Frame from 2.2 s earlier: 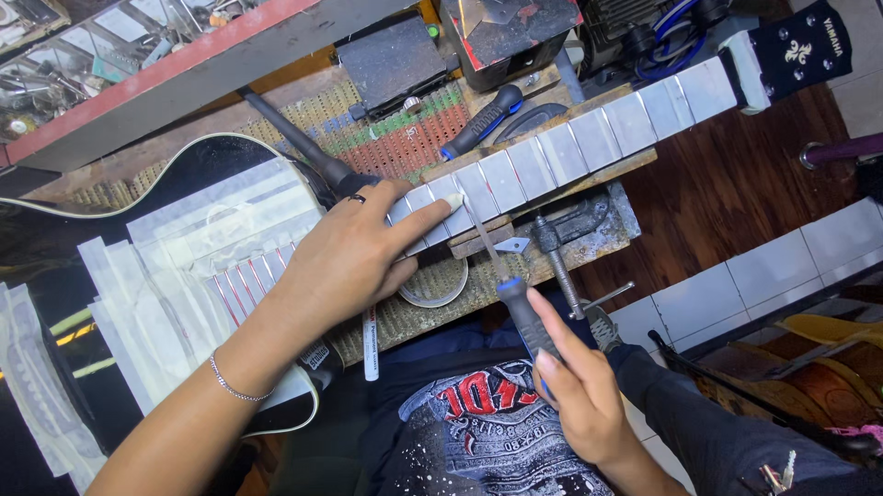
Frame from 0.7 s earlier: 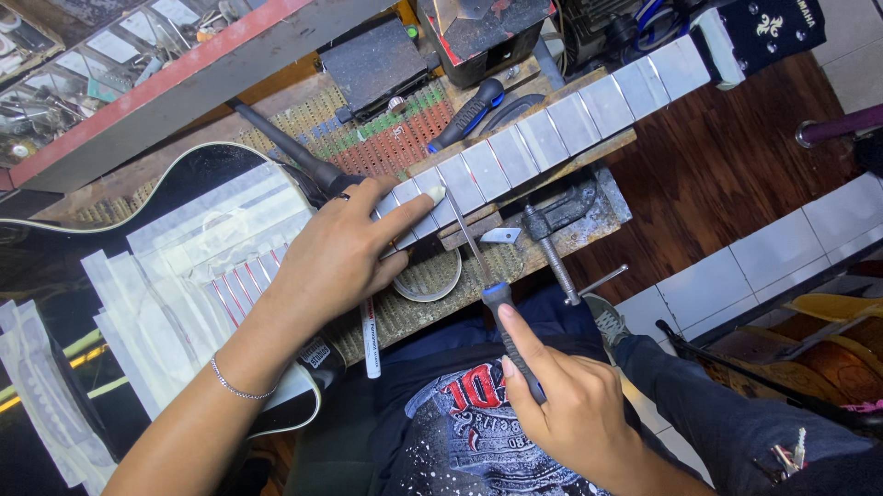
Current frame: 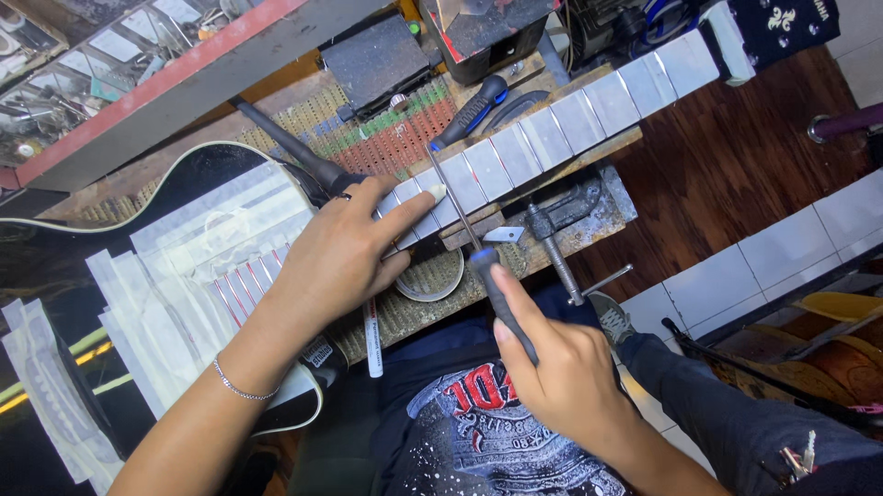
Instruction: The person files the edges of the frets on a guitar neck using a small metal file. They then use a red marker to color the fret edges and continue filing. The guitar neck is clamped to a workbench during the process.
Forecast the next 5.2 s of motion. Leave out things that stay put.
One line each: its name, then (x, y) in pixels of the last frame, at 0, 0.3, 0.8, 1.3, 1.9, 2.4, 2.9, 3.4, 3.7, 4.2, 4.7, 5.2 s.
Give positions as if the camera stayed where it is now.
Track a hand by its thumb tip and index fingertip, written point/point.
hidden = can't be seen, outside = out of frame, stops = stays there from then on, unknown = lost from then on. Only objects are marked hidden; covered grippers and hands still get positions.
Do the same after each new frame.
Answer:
small metal file with black and blue handle: (481, 258) (480, 245) (480, 243) (484, 247) (501, 281) (508, 293) (508, 291) (504, 285) (500, 275) (493, 236) (509, 283) (506, 260)
right hand: (502, 327)/(500, 271) (501, 312)/(499, 255) (501, 313)/(500, 252) (505, 318)/(500, 254) (522, 351)/(520, 293) (528, 363)/(527, 305) (529, 364)/(528, 304) (525, 355)/(523, 296) (523, 346)/(518, 284) (525, 304)/(515, 242) (537, 354)/(528, 290) (555, 316)/(525, 259)

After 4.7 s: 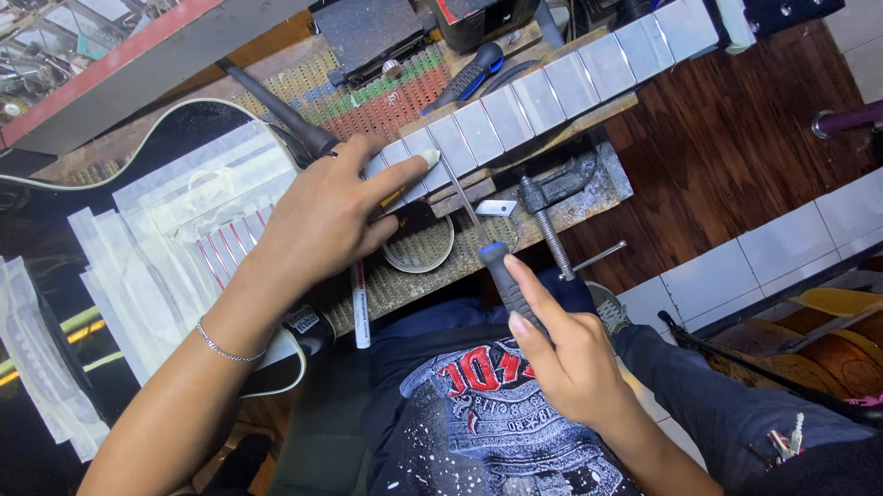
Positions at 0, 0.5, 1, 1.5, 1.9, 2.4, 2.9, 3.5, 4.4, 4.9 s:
small metal file with black and blue handle: (493, 252) (491, 229) (515, 267) (494, 268) (509, 276) (506, 278) (509, 256) (509, 264) (512, 257) (497, 246)
left hand: (393, 222)/(420, 160) (392, 220)/(409, 149) (388, 224)/(420, 168) (386, 209)/(430, 185) stops
right hand: (519, 323)/(512, 260) (537, 285)/(510, 229) (554, 325)/(538, 269) (518, 336)/(511, 274) (545, 338)/(534, 283) (539, 337)/(528, 282) (548, 315)/(530, 262) (553, 320)/(529, 267) (552, 312)/(535, 260) (532, 303)/(522, 248)

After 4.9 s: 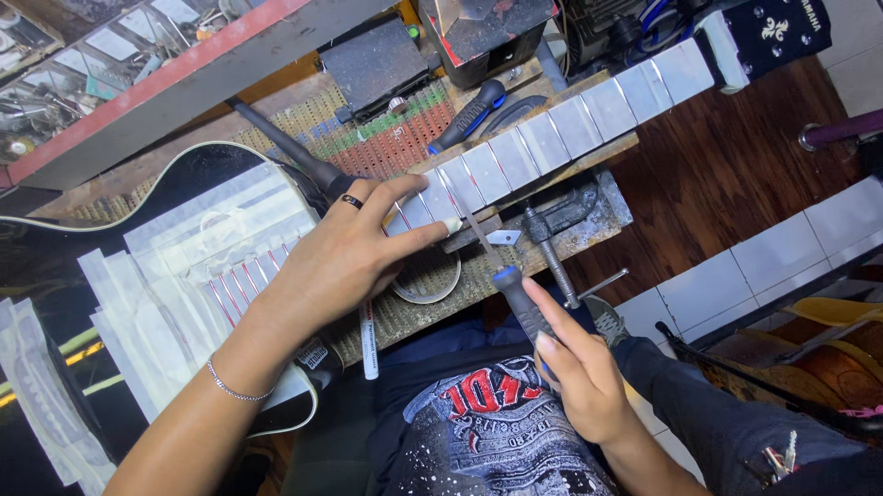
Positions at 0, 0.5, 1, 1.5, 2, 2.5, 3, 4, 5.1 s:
small metal file with black and blue handle: (506, 278) (495, 268) (515, 302) (514, 290) (501, 303) (495, 290) (505, 306) (506, 309) (513, 317)
left hand: (395, 253)/(440, 225) (391, 248)/(439, 223) (389, 243)/(430, 214) (391, 254)/(429, 210) (384, 254)/(435, 227) stops
right hand: (543, 337)/(531, 280) (528, 332)/(517, 273) (556, 361)/(536, 306) (560, 342)/(534, 290) (518, 370)/(517, 318) (512, 354)/(510, 301) (523, 370)/(520, 317) (524, 374)/(523, 320) (532, 380)/(533, 331)

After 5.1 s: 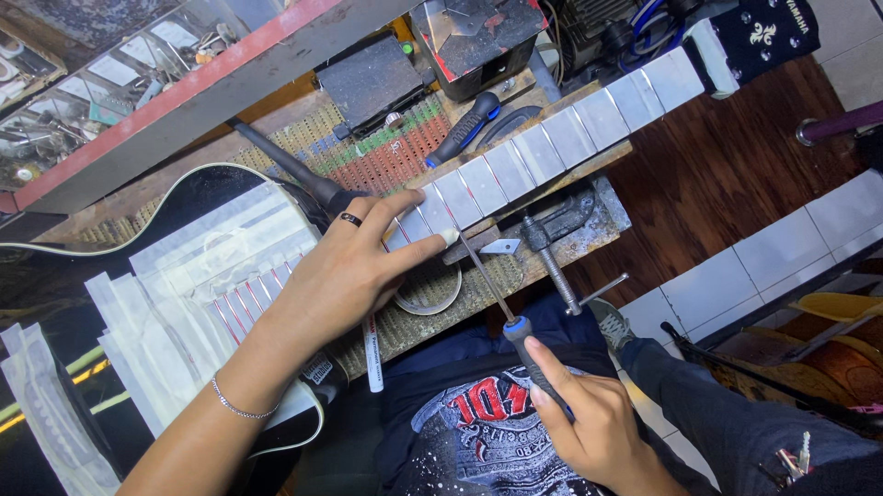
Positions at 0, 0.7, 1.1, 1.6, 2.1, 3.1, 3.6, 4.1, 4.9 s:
small metal file with black and blue handle: (516, 328) (514, 328) (517, 309) (507, 282) (501, 304) (517, 325) (525, 316) (515, 292) (494, 285)
left hand: (396, 263)/(438, 237) (400, 252)/(440, 236) (402, 260)/(441, 240) (400, 262)/(439, 240) (397, 258)/(441, 239) (393, 263)/(437, 234) (389, 267)/(435, 231) (392, 269)/(431, 226) (393, 264)/(425, 223)
right hand: (537, 390)/(536, 341) (539, 392)/(530, 337) (555, 371)/(540, 315) (551, 335)/(530, 284) (526, 370)/(518, 311) (550, 391)/(536, 333) (573, 368)/(546, 317) (564, 340)/(534, 291) (521, 347)/(512, 292)

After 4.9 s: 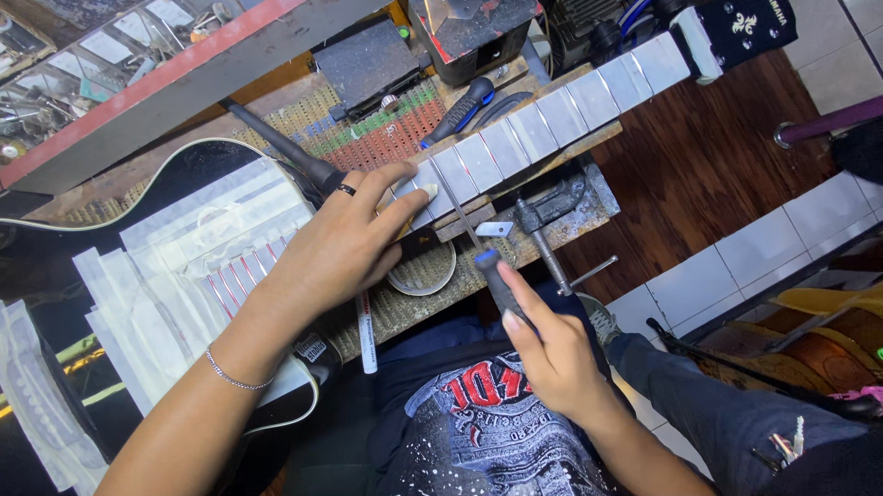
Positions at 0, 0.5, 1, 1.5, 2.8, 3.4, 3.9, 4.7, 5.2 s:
small metal file with black and blue handle: (487, 260) (481, 249) (512, 255) (494, 250) (483, 270) (513, 305) (540, 307) (523, 263) (526, 274)
left hand: (387, 238)/(419, 196) (392, 242)/(420, 192) (393, 239)/(422, 187) (397, 236)/(423, 189) (392, 235)/(430, 216) (390, 230)/(414, 192) (399, 242)/(422, 180) (407, 237)/(443, 179) (407, 234)/(443, 178)
right hand: (514, 320)/(504, 267) (514, 303)/(502, 254) (557, 302)/(527, 254) (539, 296)/(509, 250) (497, 330)/(492, 284) (526, 347)/(533, 305) (555, 367)/(559, 313) (550, 324)/(540, 265) (548, 331)/(541, 275)

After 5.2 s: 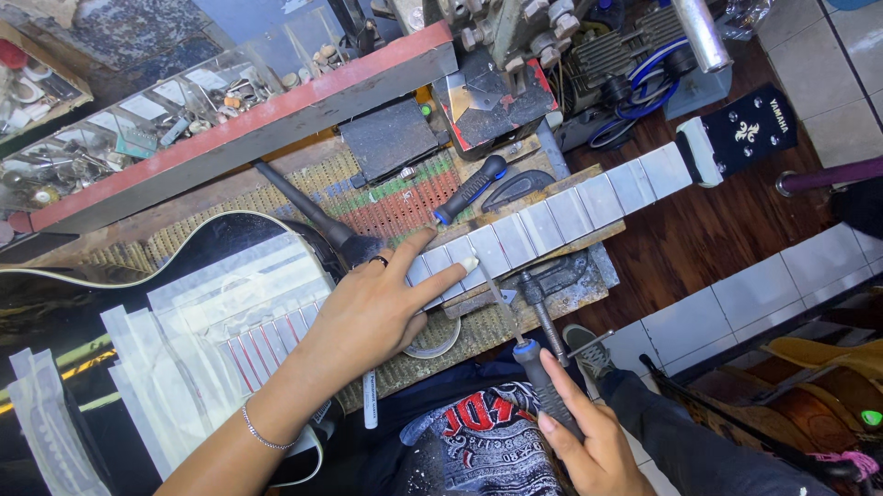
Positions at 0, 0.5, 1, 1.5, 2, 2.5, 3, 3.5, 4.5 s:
small metal file with black and blue handle: (527, 351) (526, 356) (507, 313) (508, 319) (525, 349) (520, 356) (507, 327) (517, 348) (510, 325)
right hand: (544, 413)/(541, 352) (551, 411)/(542, 361) (532, 370)/(524, 318) (528, 376)/(526, 322) (543, 408)/(540, 355) (532, 416)/(533, 367) (516, 389)/(517, 337) (531, 408)/(531, 357) (521, 385)/(521, 333)

